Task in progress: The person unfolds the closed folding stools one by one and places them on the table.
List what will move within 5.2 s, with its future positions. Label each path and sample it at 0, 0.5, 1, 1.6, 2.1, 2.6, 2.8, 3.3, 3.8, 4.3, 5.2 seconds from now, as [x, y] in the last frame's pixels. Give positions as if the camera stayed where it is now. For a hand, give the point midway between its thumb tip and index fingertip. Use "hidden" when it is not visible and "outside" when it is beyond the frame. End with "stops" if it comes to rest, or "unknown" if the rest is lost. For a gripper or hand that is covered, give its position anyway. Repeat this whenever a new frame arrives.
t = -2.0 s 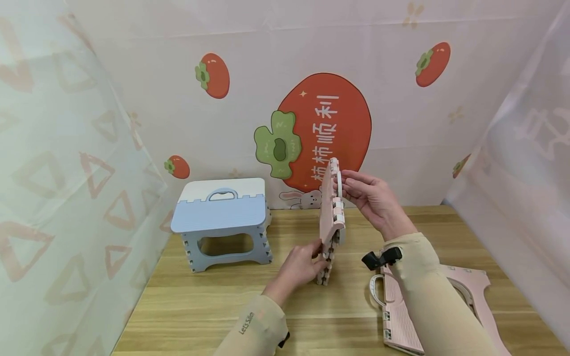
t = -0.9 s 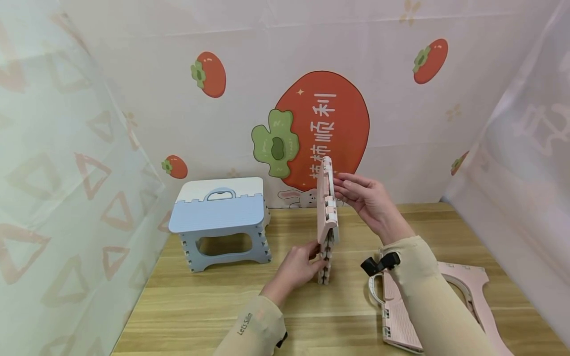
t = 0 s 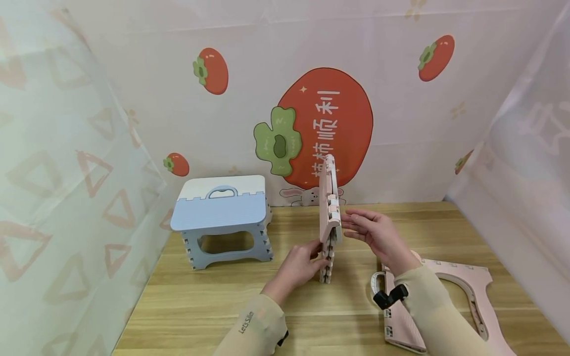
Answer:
right hand: [343, 214] [335, 232] [330, 241] [327, 246] [325, 249] [325, 250] [325, 250] [327, 250] [329, 250] [333, 252] [338, 252]

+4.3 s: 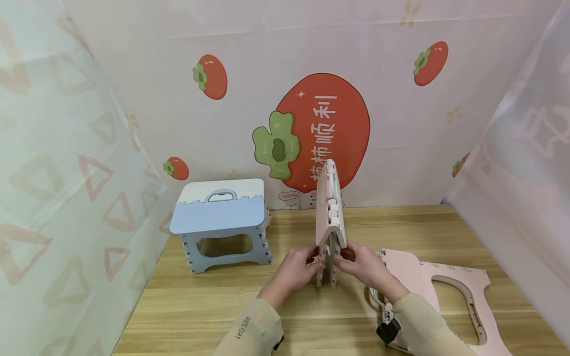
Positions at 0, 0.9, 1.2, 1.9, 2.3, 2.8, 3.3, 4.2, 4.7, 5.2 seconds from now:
left hand: [320, 256] [318, 256] [317, 256] [313, 255] [311, 255] stops
right hand: [331, 254] [336, 255] [337, 253] [338, 252] [338, 252] [340, 254] [341, 252] [344, 253] stops

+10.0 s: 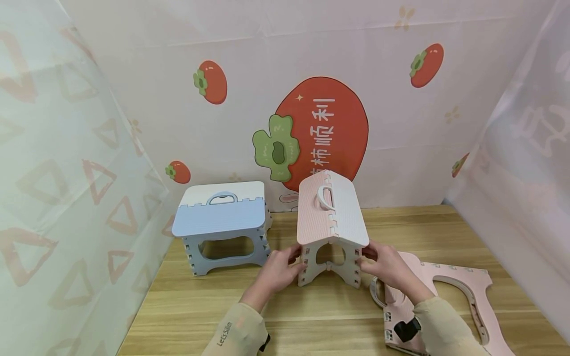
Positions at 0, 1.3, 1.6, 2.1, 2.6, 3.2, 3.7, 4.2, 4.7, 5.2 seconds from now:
left hand: [301, 255] [301, 255] [301, 255] [298, 252] [291, 244] [297, 231] [304, 225] [311, 219] [317, 216] [320, 215]
right hand: [353, 253] [355, 253] [353, 253] [356, 251] [366, 239] [367, 229] [364, 225] [359, 222] [354, 219] [349, 216]

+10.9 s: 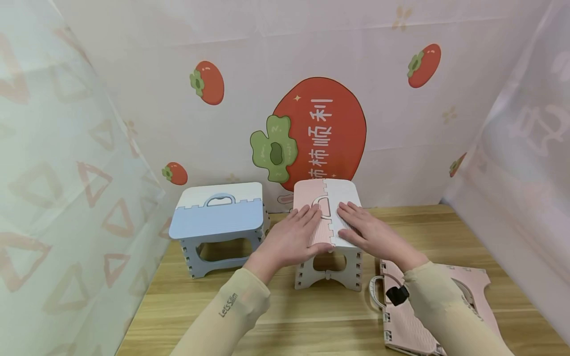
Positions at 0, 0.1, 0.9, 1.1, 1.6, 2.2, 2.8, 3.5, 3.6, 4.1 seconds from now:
left hand: [323, 229] [323, 230] [320, 232] [318, 232] [308, 229] [307, 231] [328, 241] stops
right hand: [334, 222] [335, 224] [333, 232] [331, 234] [330, 240] [329, 241] [325, 242] [340, 232] [343, 228] [350, 220]

